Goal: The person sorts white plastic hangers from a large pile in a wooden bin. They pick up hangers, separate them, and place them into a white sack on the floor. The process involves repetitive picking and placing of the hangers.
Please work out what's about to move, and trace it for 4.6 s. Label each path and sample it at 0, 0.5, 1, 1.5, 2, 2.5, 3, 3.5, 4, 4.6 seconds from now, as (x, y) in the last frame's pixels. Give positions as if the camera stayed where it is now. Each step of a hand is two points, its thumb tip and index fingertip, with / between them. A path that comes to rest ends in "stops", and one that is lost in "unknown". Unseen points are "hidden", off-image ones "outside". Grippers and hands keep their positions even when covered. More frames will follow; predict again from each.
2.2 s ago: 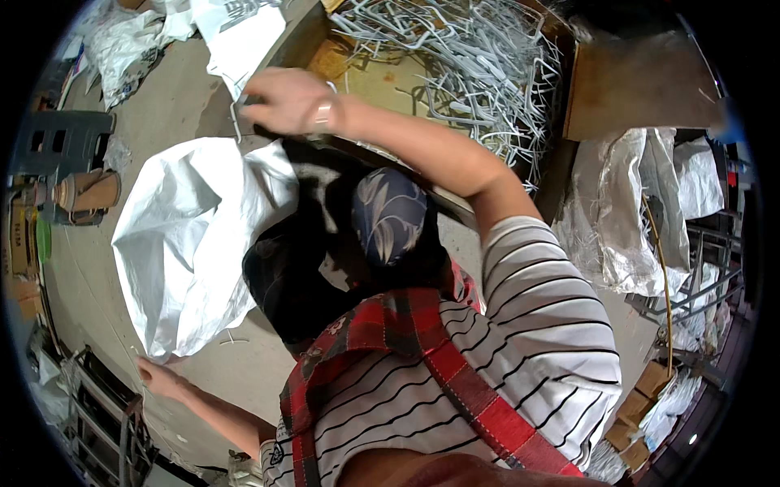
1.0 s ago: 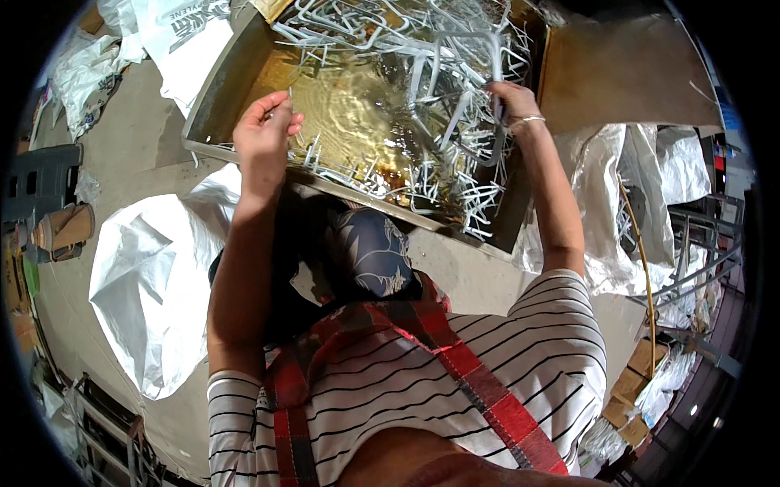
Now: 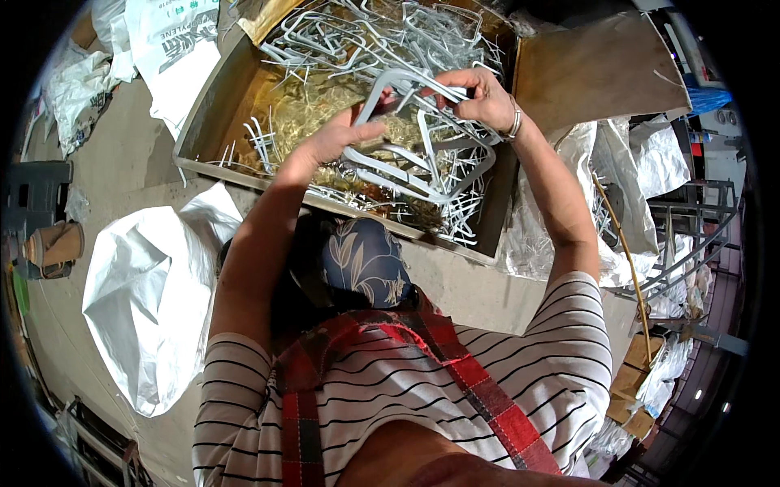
bunch of grey-white plastic hangers: (417, 134) (383, 116) (300, 97) (280, 118) (273, 108) (263, 111) (252, 116) (260, 111) (257, 111) (251, 116)
long bamboo stick: (633, 263) (633, 263) (633, 263) (627, 275) (638, 335) (588, 218) (541, 219) (601, 171) (582, 124) (517, 114)
left hand: (385, 129)/(391, 105) (351, 99)/(348, 104) (287, 75)/(293, 84) (242, 106)/(253, 131) (258, 103)/(267, 103) (251, 96)/(259, 93) (224, 108)/(231, 106) (234, 106)/(244, 102) (233, 108)/(243, 104) (228, 111)/(236, 110)
right hand: (459, 113)/(429, 95) (421, 75)/(423, 55) (628, 190)/(634, 193) (623, 278)/(635, 284) (623, 393)/(617, 407) (583, 338)/(595, 323) (552, 199)/(553, 191) (603, 155)/(604, 158) (582, 115)/(580, 114) (538, 115)/(542, 108)

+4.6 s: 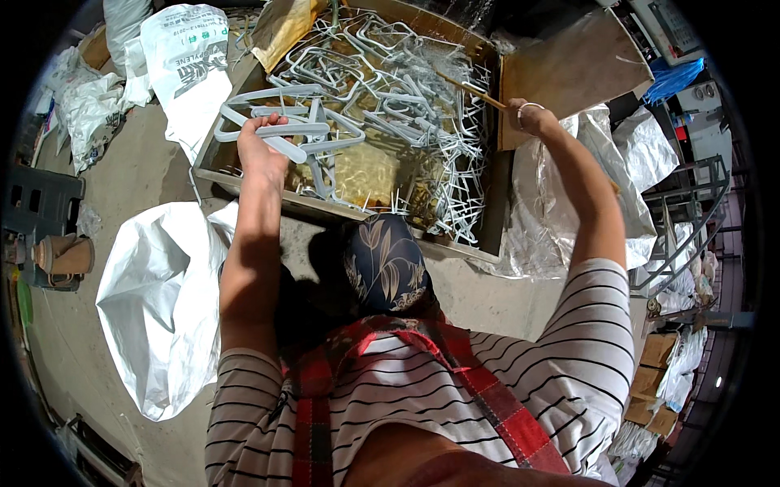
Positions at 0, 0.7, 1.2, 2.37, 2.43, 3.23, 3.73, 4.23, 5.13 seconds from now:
bunch of grey-white plastic hangers: (280, 124) (267, 124) (260, 124) (236, 125) (248, 119) (267, 123) (255, 122) (241, 121) (325, 115)
long bamboo stick: (509, 110) (563, 176) (564, 98) (571, 121) (596, 133) (678, 293) (641, 284) (596, 274) (596, 274)
left hand: (259, 119)/(266, 118) (246, 116)/(254, 118) (238, 119)/(248, 119) (230, 122)/(239, 125) (229, 121)/(239, 124) (227, 111)/(248, 117) (215, 116)/(232, 117) (202, 128)/(215, 120) (327, 95)/(335, 100)
right hand: (527, 116)/(529, 109) (588, 199)/(577, 189) (563, 102)/(561, 97) (607, 144)/(594, 133) (639, 160)/(628, 148) (668, 413)/(669, 403) (584, 238)/(591, 222) (287, 188)/(294, 148) (333, 109)/(334, 102)

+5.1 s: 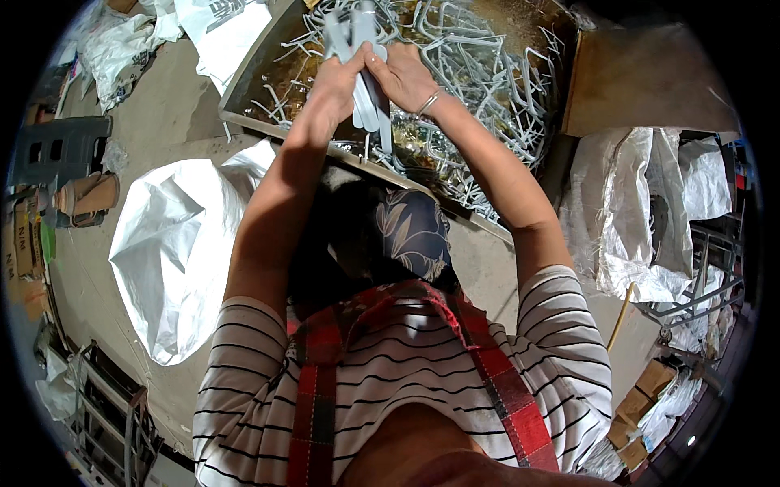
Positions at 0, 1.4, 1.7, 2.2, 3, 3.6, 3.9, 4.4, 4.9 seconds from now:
bunch of grey-white plastic hangers: (361, 67) (321, 51) (264, 62) (234, 81) (220, 74) (240, 80) (308, 83) (325, 68) (272, 58)
left hand: (364, 45)/(376, 50) (344, 49)/(347, 42) (283, 42)/(284, 41) (242, 52)/(244, 56) (233, 58)/(231, 60) (251, 57)/(251, 61) (327, 52)/(327, 57) (316, 36)/(328, 41) (270, 33)/(276, 38)
right hand: (369, 63)/(373, 53) (428, 43)/(425, 28) (370, 9)/outside (379, 75)/(383, 74) (319, 38)/(338, 22) (380, 85)/(377, 78) (397, 93)/(382, 71) (411, 82)/(417, 83) (477, 89)/(474, 85)

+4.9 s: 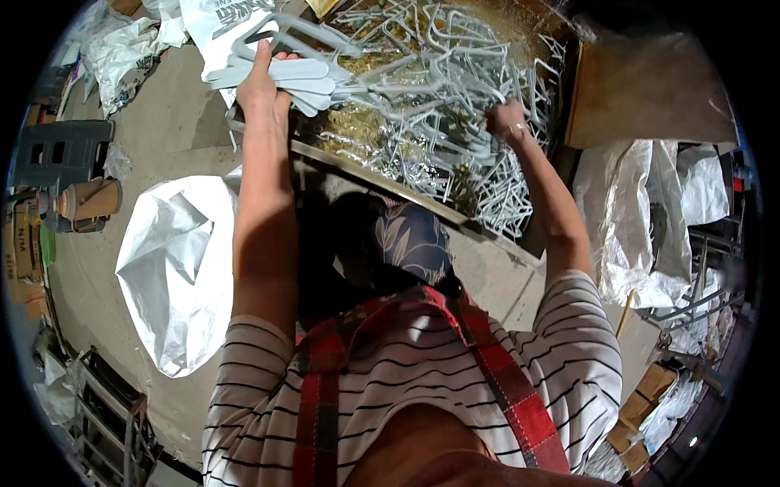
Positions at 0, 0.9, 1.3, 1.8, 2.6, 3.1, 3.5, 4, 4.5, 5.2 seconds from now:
bunch of grey-white plastic hangers: (283, 71) (279, 74) (200, 87) (214, 93) (256, 80) (230, 96) (206, 93) (331, 81) (322, 76) (321, 72)
left hand: (281, 45)/(287, 49) (273, 56)/(277, 45) (206, 67)/(194, 66) (232, 74)/(225, 74) (294, 76)/(284, 79) (235, 74)/(231, 74) (232, 73)/(225, 75) (343, 79)/(344, 66) (312, 59)/(311, 54) (267, 56)/(273, 57)
right hand: (482, 102)/(479, 98) (393, 93)/(392, 78) (447, 63)/(449, 79) (362, 35)/(368, 34) (419, 39)/(413, 22) (368, 76)/(364, 67) (388, 140)/(385, 136) (408, 48)/(391, 30) (448, 55)/(444, 46) (407, 74)/(406, 75)

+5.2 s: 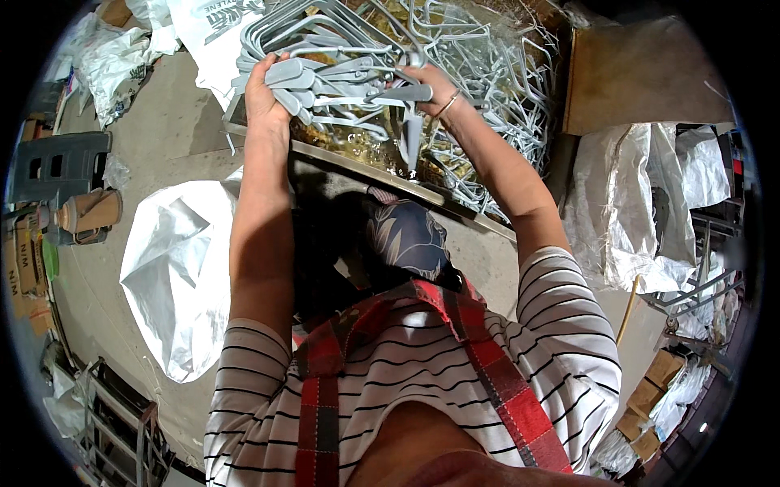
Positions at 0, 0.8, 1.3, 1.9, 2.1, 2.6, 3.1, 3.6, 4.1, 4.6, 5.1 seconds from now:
bunch of grey-white plastic hangers: (319, 71) (368, 77) (351, 63) (323, 69) (321, 70) (283, 57) (334, 59) (346, 71) (301, 62) (292, 60) (301, 67)
left hand: (265, 56)/(271, 57) (388, 80)/(380, 65) (357, 66)/(363, 57) (294, 44)/(306, 43) (275, 48)/(293, 45) (242, 53)/(251, 50) (353, 60)/(346, 44) (333, 47)/(336, 42) (263, 41)/(274, 31) (274, 43)/(282, 35) (284, 46)/(296, 40)
right hand: (405, 69)/(404, 70) (430, 43)/(423, 21) (451, 18)/outside (454, 81)/(443, 55) (425, 80)/(412, 54) (487, 81)/(489, 85) (432, 60)/(436, 42) outside (395, 91)/(394, 95) (331, 110)/(348, 28) (365, 103)/(359, 64)

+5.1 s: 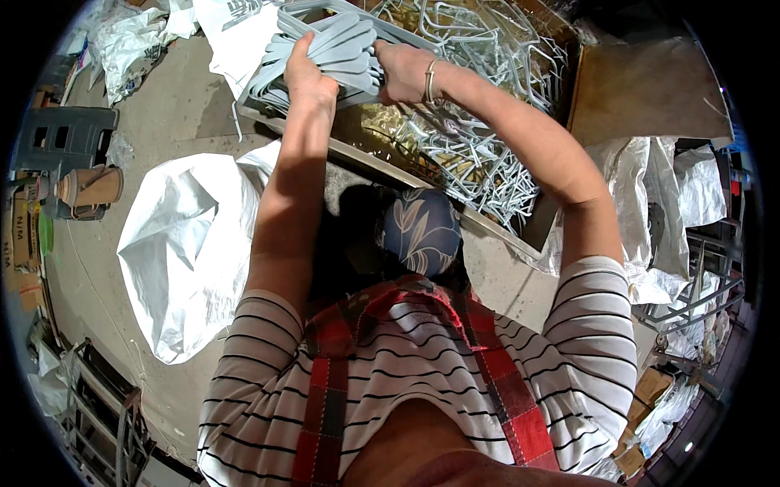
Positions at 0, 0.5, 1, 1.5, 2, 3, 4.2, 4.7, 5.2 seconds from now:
bunch of grey-white plastic hangers: (323, 55) (330, 53) (350, 46) (365, 39) (351, 48) (308, 66) (174, 191) (157, 292) (205, 252)
open white woven sack: (183, 251) (183, 251) (183, 251) (183, 251) (183, 251) (183, 251) (183, 251) (180, 252) (176, 282)
left hand: (308, 34)/(319, 30) (331, 29)/(327, 26) (311, 25)/(321, 20) (302, 24)/(320, 21) (345, 42)/(346, 40) (375, 45)/(371, 48) (126, 186)/(168, 75) (154, 236)/(145, 230) (248, 231)/(232, 219)
right hand: (382, 95)/(380, 58) (427, 118)/(418, 96) (425, 83)/(425, 91) (440, 107)/(438, 106) (675, 180)/(703, 178) (476, 35)/(471, 36) (347, 69)/outside (219, 167)/(237, 144) (230, 190)/(234, 180)

